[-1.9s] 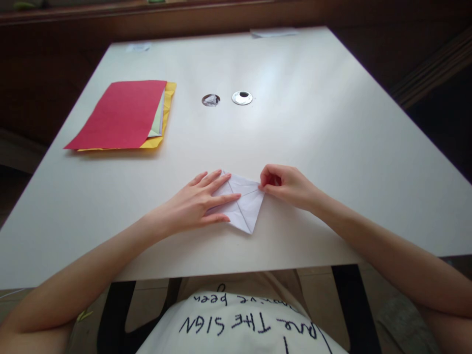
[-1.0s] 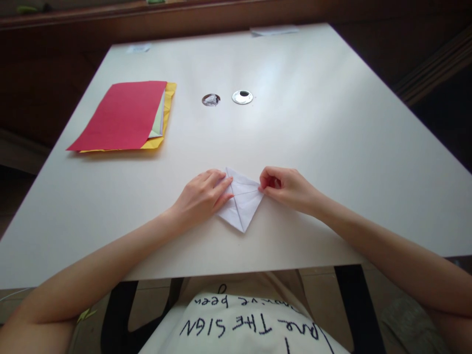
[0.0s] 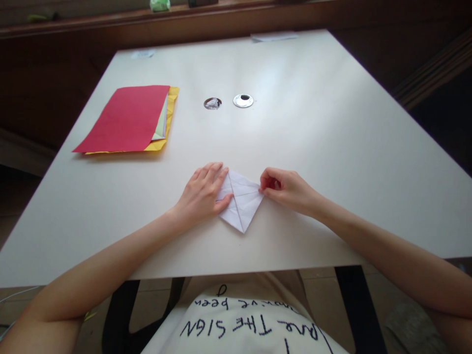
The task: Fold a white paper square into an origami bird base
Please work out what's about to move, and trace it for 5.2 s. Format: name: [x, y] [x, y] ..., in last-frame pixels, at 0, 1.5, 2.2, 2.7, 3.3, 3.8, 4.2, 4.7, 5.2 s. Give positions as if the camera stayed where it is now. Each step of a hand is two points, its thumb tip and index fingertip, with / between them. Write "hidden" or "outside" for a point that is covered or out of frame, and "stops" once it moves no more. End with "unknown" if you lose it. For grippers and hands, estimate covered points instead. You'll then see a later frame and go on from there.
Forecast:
folded white origami paper: [238, 200] [245, 183] [242, 186] [245, 183] [239, 165] stops
left hand: [229, 193]/[229, 170] [241, 222]/[248, 198] [246, 224]/[249, 199] [252, 227]/[250, 191] [237, 181]/[249, 164] [242, 188]/[244, 160] [245, 188]/[243, 154] [247, 190]/[244, 153] [248, 194]/[244, 152]
right hand: [263, 189]/[264, 190] [261, 184]/[259, 188] [255, 204]/[256, 213] [271, 178]/[266, 183] [271, 166]/[265, 174] [254, 190]/[247, 165] [253, 203]/[240, 183] [252, 194]/[243, 177] [252, 191]/[244, 178]

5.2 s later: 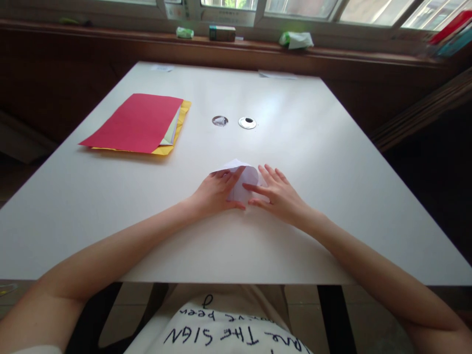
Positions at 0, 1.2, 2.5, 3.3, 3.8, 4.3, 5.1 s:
folded white origami paper: [239, 182] [238, 181] [246, 186] [250, 192] [248, 191] stops
left hand: [244, 207]/[245, 168] [244, 208]/[241, 170] [240, 209]/[247, 206] [245, 224]/[254, 221] [242, 221]/[252, 222] [242, 219]/[251, 218] [241, 219]/[254, 216]
right hand: [247, 204]/[241, 191] [247, 205]/[241, 197] [264, 195]/[259, 194] [262, 196]/[259, 199] [258, 195]/[257, 198] stops

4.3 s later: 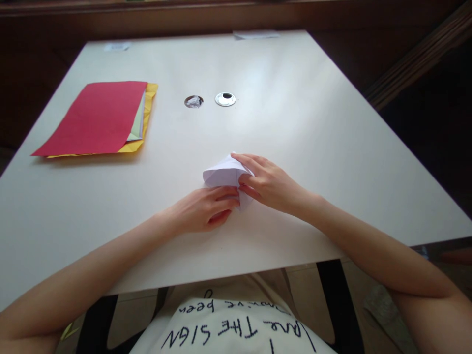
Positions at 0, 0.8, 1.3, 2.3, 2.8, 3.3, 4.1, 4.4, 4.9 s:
folded white origami paper: [229, 178] [230, 178] [232, 185] [225, 194] [213, 236] [209, 251] [206, 265] [206, 263] [204, 268]
left hand: [228, 210]/[239, 207] [228, 210]/[242, 205] [225, 223]/[239, 215] [225, 229]/[228, 198] [211, 216]/[217, 218] [212, 226]/[215, 233] [205, 233]/[216, 231] [207, 229]/[214, 232] [205, 235]/[213, 235]
right hand: [244, 182]/[241, 185] [243, 183]/[240, 182] [246, 192]/[242, 192] [240, 194]/[236, 198] [238, 206]/[232, 222] [216, 218]/[219, 226] [219, 222]/[222, 232] [208, 230]/[221, 234] [205, 230]/[213, 235]

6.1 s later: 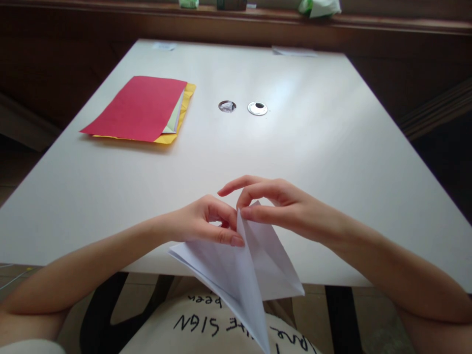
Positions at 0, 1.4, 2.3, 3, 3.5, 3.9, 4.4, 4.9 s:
folded white origami paper: [243, 267] [239, 261] [241, 265] [236, 268] [240, 267] [239, 267] [236, 278] [233, 279]
left hand: [242, 244]/[239, 246] [240, 242]/[244, 241] [239, 245]/[243, 244] [241, 241]/[242, 247] [238, 249]/[243, 255] [238, 252]/[243, 258] [236, 259]/[247, 266] [238, 259]/[241, 262]
right hand: [240, 211]/[244, 226] [254, 230]/[255, 243] [256, 234]/[256, 245] [251, 236]/[254, 246] [250, 244]/[254, 251] [252, 243]/[254, 250] [254, 243]/[252, 251] [252, 250]/[251, 257]

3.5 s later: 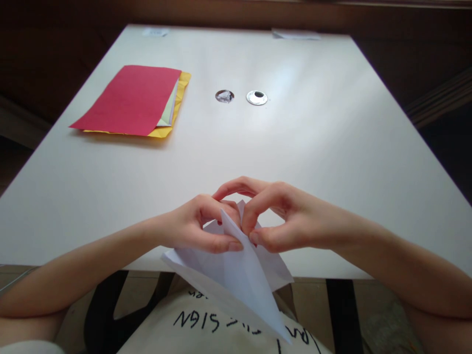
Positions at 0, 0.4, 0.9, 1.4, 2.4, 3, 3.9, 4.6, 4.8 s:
folded white origami paper: [240, 267] [239, 267] [236, 280] [233, 280] [234, 280] [237, 276] hidden [235, 185] [239, 183]
left hand: [237, 247]/[243, 254] [237, 251]/[243, 258] [236, 259]/[247, 267] [238, 258]/[241, 261] [238, 257]/[249, 261] [236, 261]/[243, 268] unknown
right hand: [250, 243]/[255, 250] [252, 241]/[255, 249] [254, 242]/[253, 251] [253, 249]/[251, 257] [251, 251]/[253, 256] [260, 230]/[259, 240] [284, 159]/[287, 141] [274, 194]/[255, 199] [278, 190]/[257, 191]

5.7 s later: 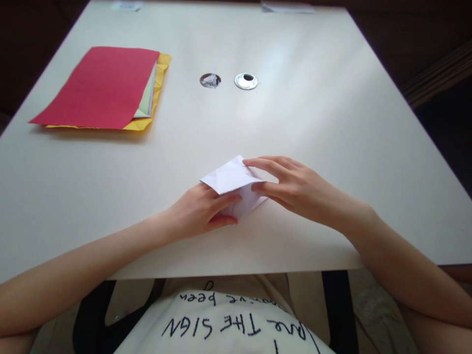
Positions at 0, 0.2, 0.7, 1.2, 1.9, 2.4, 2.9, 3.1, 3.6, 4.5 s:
folded white origami paper: [235, 185] [240, 183] [251, 189] [248, 188] [243, 189] [244, 189] [245, 188] [244, 186] [241, 184] [237, 186]
left hand: [233, 218]/[241, 198] [233, 216]/[241, 197] [239, 221]/[248, 204] [236, 218]/[249, 193] [234, 209]/[241, 165] [235, 209]/[244, 172] [236, 214]/[245, 186] [236, 215]/[244, 202] [234, 218]/[248, 199] [229, 225]/[247, 212]
right hand: [269, 185]/[257, 191] [277, 182]/[263, 188] [284, 180]/[271, 188] [284, 177]/[262, 182] [273, 175]/[259, 174] [285, 184]/[258, 178] [259, 195]/[255, 194] [255, 191]/[250, 190] [256, 184]/[245, 180] [254, 186]/[235, 171]

